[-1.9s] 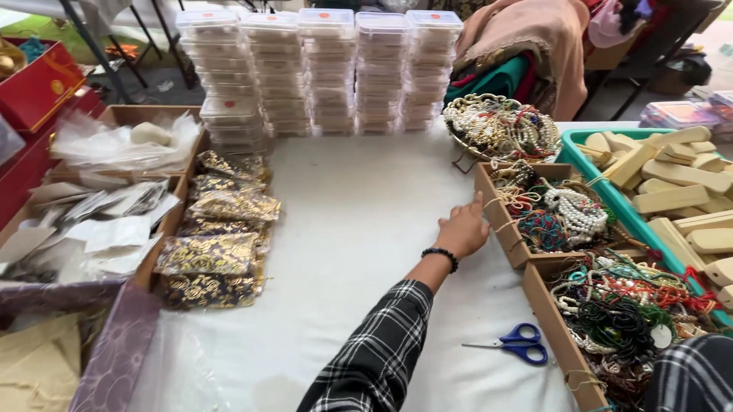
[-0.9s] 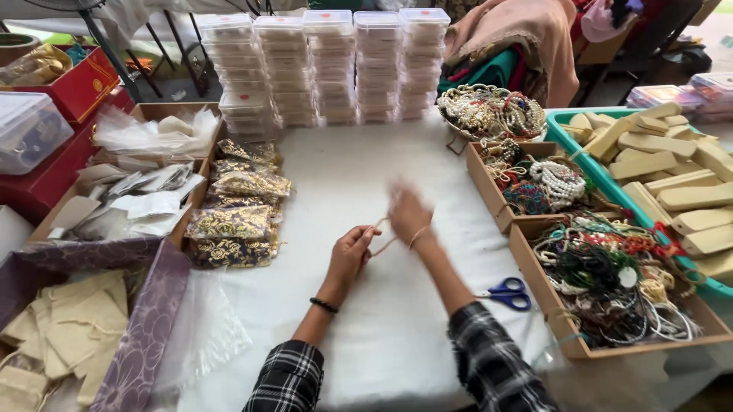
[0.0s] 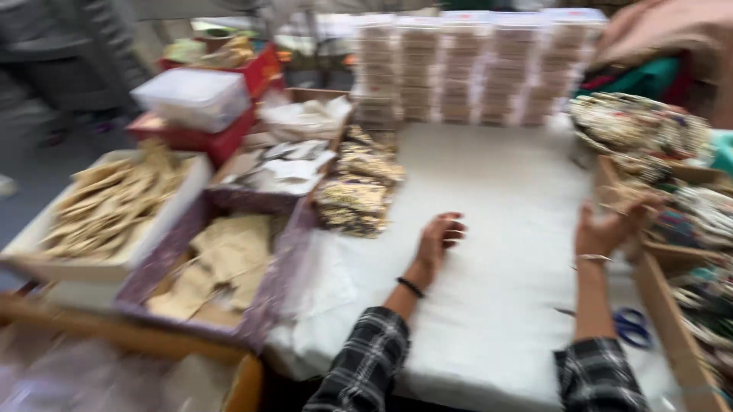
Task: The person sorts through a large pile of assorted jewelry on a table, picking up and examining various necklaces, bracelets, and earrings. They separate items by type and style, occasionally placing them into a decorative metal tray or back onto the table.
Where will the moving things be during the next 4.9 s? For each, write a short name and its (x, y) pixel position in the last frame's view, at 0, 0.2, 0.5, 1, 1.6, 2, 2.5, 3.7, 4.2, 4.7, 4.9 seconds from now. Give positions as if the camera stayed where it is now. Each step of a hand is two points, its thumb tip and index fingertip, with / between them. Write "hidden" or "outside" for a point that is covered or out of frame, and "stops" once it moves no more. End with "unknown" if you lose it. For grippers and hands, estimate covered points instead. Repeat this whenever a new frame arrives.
gold filigree metal tray: (636, 137) (636, 137) (636, 137) (636, 137) (636, 137) (636, 137) (636, 137) (644, 132) (654, 133) stops
tangled pile of pearl and bead jewelry: (638, 125) (638, 125) (638, 125) (638, 125) (638, 125) (638, 125) (638, 125) (651, 122) stops
thin beige string necklace: (622, 208) (615, 213) (482, 239) (506, 227) (593, 225) (481, 241) (690, 241) hidden hidden hidden hidden
dark brown bead strand: (594, 157) (594, 157) (594, 157) (594, 157) (594, 157) (594, 157) (594, 157) hidden (587, 171) (586, 180) hidden
left hand: (448, 216)/(460, 217) (469, 225)/(467, 213) (488, 251)/(487, 239) (454, 221)/(458, 223) (465, 234)/(469, 228) (475, 244)/(475, 244) (482, 242)/(489, 240) (491, 254)/(486, 253) (495, 254)/(492, 254) (595, 150)/(582, 156) (619, 144)/(599, 160)
right hand: (590, 199)/(649, 193) (560, 209)/(564, 201) (502, 224)/(493, 217) (594, 205)/(584, 194) (553, 223)/(587, 205) (485, 240)/(476, 235) (665, 211)/outside (604, 152)/(604, 154) (679, 124)/(694, 125) (710, 169)/outside (702, 167)/(724, 185)

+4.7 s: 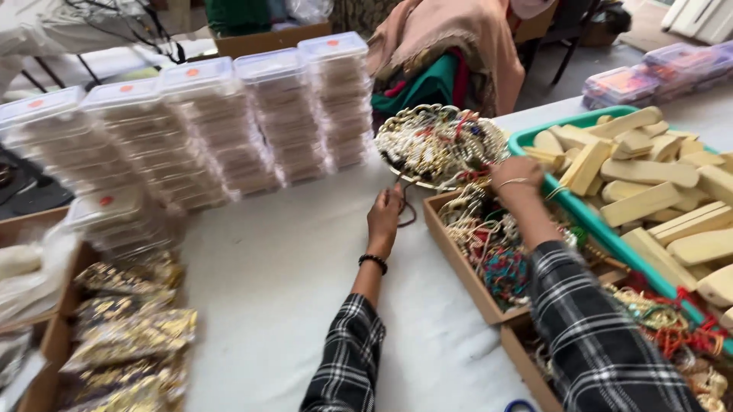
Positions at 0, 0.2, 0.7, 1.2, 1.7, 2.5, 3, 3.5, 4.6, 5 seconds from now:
gold filigree metal tray: (441, 152) (438, 154) (434, 155) (438, 157) (439, 152) (456, 143) (504, 78) (563, 183) (507, 206) (509, 221)
tangled pile of pearl and bead jewelry: (440, 144) (439, 144) (439, 146) (443, 145) (445, 141) (468, 127) (569, 52) (679, 244) (515, 217) (529, 251)
dark brown bead strand: (407, 211) hidden hidden hidden hidden hidden (461, 173) (490, 306) (287, 394) (289, 387)
left hand: (400, 189)/(393, 193) (418, 172)/(410, 187) (404, 180)/(409, 191) (411, 185)/(411, 197) (417, 182)/(411, 197) (426, 174)/(419, 192) (473, 127)/(461, 158) (525, 260)/(512, 283) outside/(279, 394) outside/(265, 390)
right hand: (492, 166)/(513, 171) (487, 169)/(506, 179) (490, 162)/(501, 174) (482, 165)/(500, 178) (492, 160)/(505, 166) (522, 147)/(526, 151) (635, 91)/(639, 114) (684, 240)/(683, 260) (600, 207)/(603, 206) (582, 244)/(578, 247)

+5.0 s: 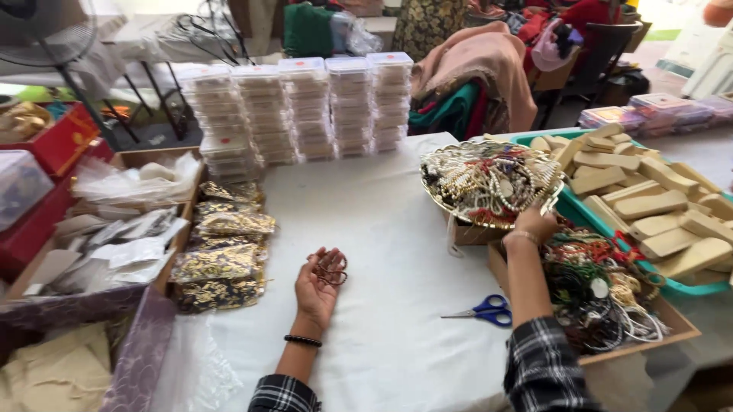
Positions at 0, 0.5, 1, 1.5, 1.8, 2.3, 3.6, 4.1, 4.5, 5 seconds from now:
gold filigree metal tray: (491, 187) (479, 168) (427, 184) (418, 187) (383, 228) (368, 247) (379, 250) (359, 249) (356, 273) (357, 269)
tangled pile of pearl and bead jewelry: (491, 180) (474, 172) (382, 282) (375, 292) stops
dark brown bead strand: (330, 269) (300, 267) hidden hidden hidden hidden hidden hidden hidden hidden
left hand: (311, 257)/(322, 250) (282, 263)/(292, 245) (288, 262)/(296, 246) (294, 258)/(305, 246) (332, 266)/(338, 282) (311, 266)/(308, 263) (264, 247)/(293, 242) (283, 260)/(296, 253) (303, 261)/(340, 247) (329, 271)/(348, 256)
right hand: (538, 200)/(537, 206) (522, 207)/(532, 198) (481, 211)/(485, 201) (472, 214)/(472, 208) (447, 233)/(439, 230) (414, 274)/(404, 271) (419, 277)/(419, 283) (447, 226)/(423, 229) (436, 237)/(420, 243) (437, 238)/(422, 237)

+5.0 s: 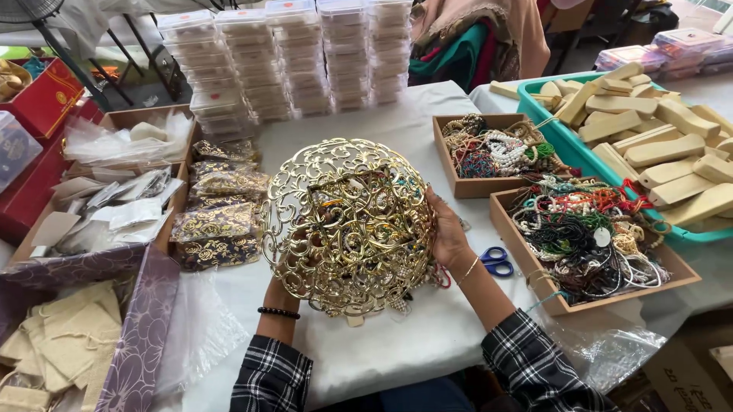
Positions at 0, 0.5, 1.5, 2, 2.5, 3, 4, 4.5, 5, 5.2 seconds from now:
gold filigree metal tray: (348, 225) (347, 232) (350, 233) (349, 230) (350, 225) (394, 156) (473, 17) (458, 78) (460, 84) (460, 84)
left hand: (320, 227)/(339, 212) (301, 230)/(315, 218) (302, 237)/(315, 225) (299, 233)/(315, 221) (269, 221)/(286, 213) (327, 224)/(327, 213) (342, 246)/(336, 231) (347, 248)/(340, 231) (317, 207)/(316, 221) (282, 201)/(299, 220)
right hand: (429, 191)/(414, 190) (429, 193)/(419, 198) (430, 194)/(417, 197) (430, 193)/(418, 196) (435, 193)/(426, 193) (466, 186)/(457, 185) (502, 60)/(501, 62) (460, 112)/(450, 109) (340, 194)/(344, 179) (377, 171)/(373, 174)

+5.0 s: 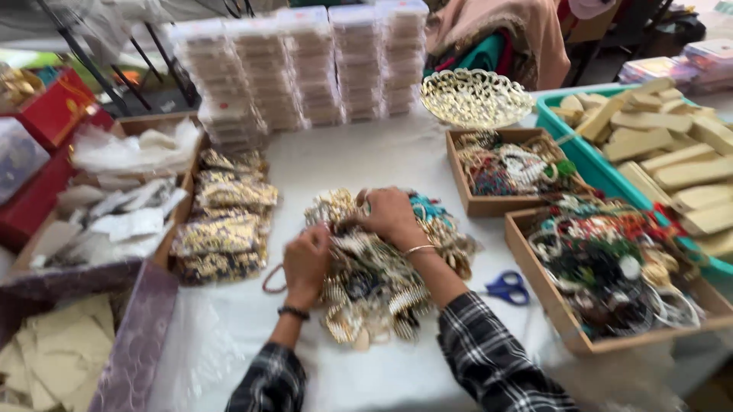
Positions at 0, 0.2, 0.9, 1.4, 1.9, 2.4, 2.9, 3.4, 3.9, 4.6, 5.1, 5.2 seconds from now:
red bead necklace: hidden hidden (409, 259) (411, 259) (441, 225) (488, 178) (358, 256) (406, 213) (374, 237) (449, 206) (395, 175) (426, 180)
thin cream bead necklace: hidden hidden hidden hidden hidden hidden (353, 260) (383, 229) (379, 243) (440, 242) (412, 210) (397, 230)
left hand: (328, 226)/(327, 239) (294, 219)/(311, 237) (371, 278)/(359, 259) (350, 257)/(345, 257) (380, 275)/(381, 251) (309, 239)/(320, 224) (346, 261)/(348, 230) (335, 254)/(344, 240) (385, 276)/(380, 257) (334, 245)/(331, 245) (401, 253)/(407, 242) (358, 240)/(371, 240)
right hand: (352, 212)/(357, 197) (389, 191)/(385, 194) (410, 203)/(414, 202) (399, 236)/(402, 227) (472, 180)/(470, 197) (490, 184)/(490, 151) (352, 270)/(345, 246) (428, 208)/(414, 217) (402, 217)/(391, 223) (475, 144)/(466, 151) (447, 128)/(426, 123) (478, 117)/(461, 113)

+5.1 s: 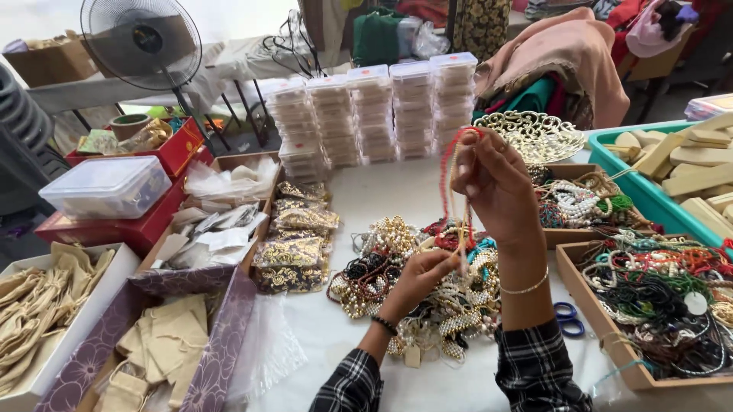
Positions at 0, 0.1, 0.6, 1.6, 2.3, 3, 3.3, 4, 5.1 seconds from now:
red bead necklace: (447, 181) (473, 188) (471, 205) (433, 227) (418, 209) (359, 176) (355, 193) (349, 197) (349, 197)
thin cream bead necklace: (460, 217) (446, 237) (430, 214) (402, 241) (422, 212) (371, 197) (356, 192) (349, 199) (349, 199)
woven pearl and gold necklace: hidden hidden hidden hidden hidden hidden hidden (390, 228) (472, 198)
left hand: (449, 261)/(455, 254) (410, 249)/(421, 251) (305, 246)/(316, 259) (347, 245)/(369, 227) (340, 237)/(371, 235) (374, 246)/(376, 241) (374, 247)/(376, 242) (385, 257)/(368, 235) (303, 244)/(309, 242)
right hand: (491, 143)/(473, 140) (519, 136)/(504, 133) (546, 140)/(527, 142) (427, 193)/(421, 196) (411, 197)/(405, 182) (365, 182)/(360, 176) (370, 214)/(364, 206) (394, 219)/(385, 207) (536, 138)/(526, 122)

